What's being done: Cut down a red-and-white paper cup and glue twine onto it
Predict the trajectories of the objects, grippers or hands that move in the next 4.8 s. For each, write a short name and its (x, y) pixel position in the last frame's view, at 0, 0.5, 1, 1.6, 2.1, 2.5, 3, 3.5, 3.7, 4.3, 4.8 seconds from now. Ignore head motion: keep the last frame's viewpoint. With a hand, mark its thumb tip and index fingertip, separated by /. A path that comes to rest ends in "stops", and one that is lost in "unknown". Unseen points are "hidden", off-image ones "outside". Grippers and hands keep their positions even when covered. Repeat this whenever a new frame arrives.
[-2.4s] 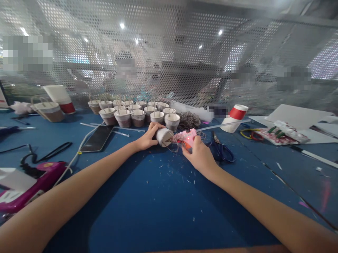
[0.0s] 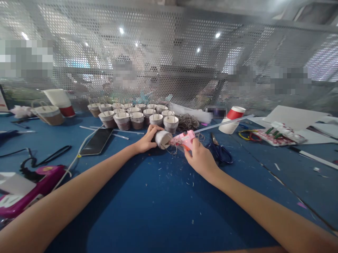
pink hot glue gun: (186, 139) (196, 139) (252, 155) (260, 162) stops
right hand: (187, 148)/(191, 145) (196, 148)/(202, 145) (243, 148)/(257, 151) (171, 154)/(178, 156) (174, 150)/(179, 157) stops

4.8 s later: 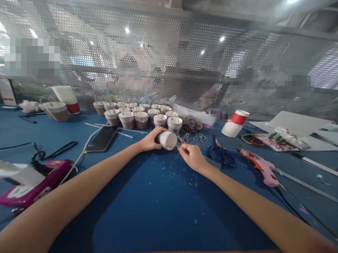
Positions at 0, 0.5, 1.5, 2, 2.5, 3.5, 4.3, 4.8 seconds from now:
twine-wrapped cup with handle: (168, 141) (168, 141) (168, 141) (167, 138) (162, 130) (158, 136) (155, 137) (156, 131)
left hand: (161, 146)/(169, 133) (161, 146)/(169, 133) (161, 147)/(169, 134) (160, 145)/(167, 131) (158, 138)/(163, 124) (142, 130)/(157, 137) (147, 122)/(152, 129) (154, 113)/(158, 121)
right hand: (179, 149)/(184, 155) (178, 149)/(185, 156) (178, 149)/(185, 156) (177, 149)/(182, 152) (179, 151)/(181, 149) (172, 162)/(173, 143) (166, 175)/(171, 139) (166, 174)/(171, 139)

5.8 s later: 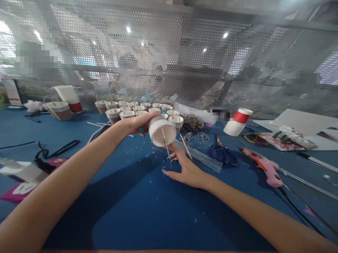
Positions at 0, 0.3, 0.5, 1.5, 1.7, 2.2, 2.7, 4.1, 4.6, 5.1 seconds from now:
twine-wrapped cup with handle: (162, 131) (161, 131) (163, 133) (158, 131) (157, 131) (176, 142) (175, 150) (172, 149) (190, 136) (178, 138)
left hand: (160, 112)/(156, 124) (160, 113)/(157, 124) (160, 116)/(164, 125) (167, 131)/(172, 132) (164, 128)/(169, 132) (174, 136)/(173, 153) (178, 148)/(174, 157) (188, 120)/(197, 128) (177, 148)/(187, 124) (165, 145)/(178, 131)
right hand: (167, 173)/(168, 140) (166, 173)/(167, 141) (167, 172)/(174, 136) (168, 171)/(167, 142) (168, 172)/(170, 139) (172, 160)/(180, 134) (172, 164)/(180, 140) (170, 163)/(176, 138) (181, 147)/(195, 131) unknown

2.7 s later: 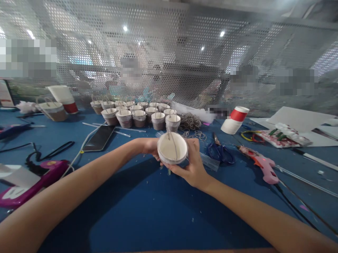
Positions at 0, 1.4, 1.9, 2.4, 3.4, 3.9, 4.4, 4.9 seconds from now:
twine-wrapped cup with handle: (172, 149) (168, 148) (187, 135) (174, 138) (141, 129) (143, 130) (143, 129) (141, 132)
left hand: (175, 147)/(171, 156) (183, 118)/(193, 127) (173, 148)/(184, 123) (162, 144)/(174, 130) (130, 127)/(147, 123) (129, 130)/(142, 123) (132, 131)/(143, 121) (135, 137)/(145, 129)
right hand: (168, 164)/(177, 139) (166, 162)/(172, 138) (178, 147)/(192, 130) unknown

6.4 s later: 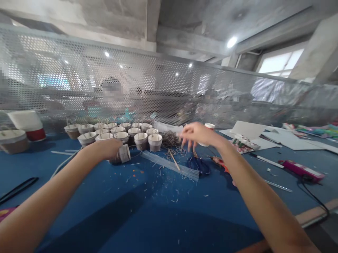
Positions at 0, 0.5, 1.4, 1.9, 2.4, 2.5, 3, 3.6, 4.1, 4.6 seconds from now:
red-and-white paper cup: (210, 129) (199, 133) (170, 144) (148, 154) (152, 157) (152, 157) (154, 159) (154, 160) (155, 160) (160, 169)
blue-handled scissors: (198, 164) (198, 164) (198, 164) (198, 160) (198, 157) (197, 155) (187, 150) (186, 155) (196, 155) (180, 160)

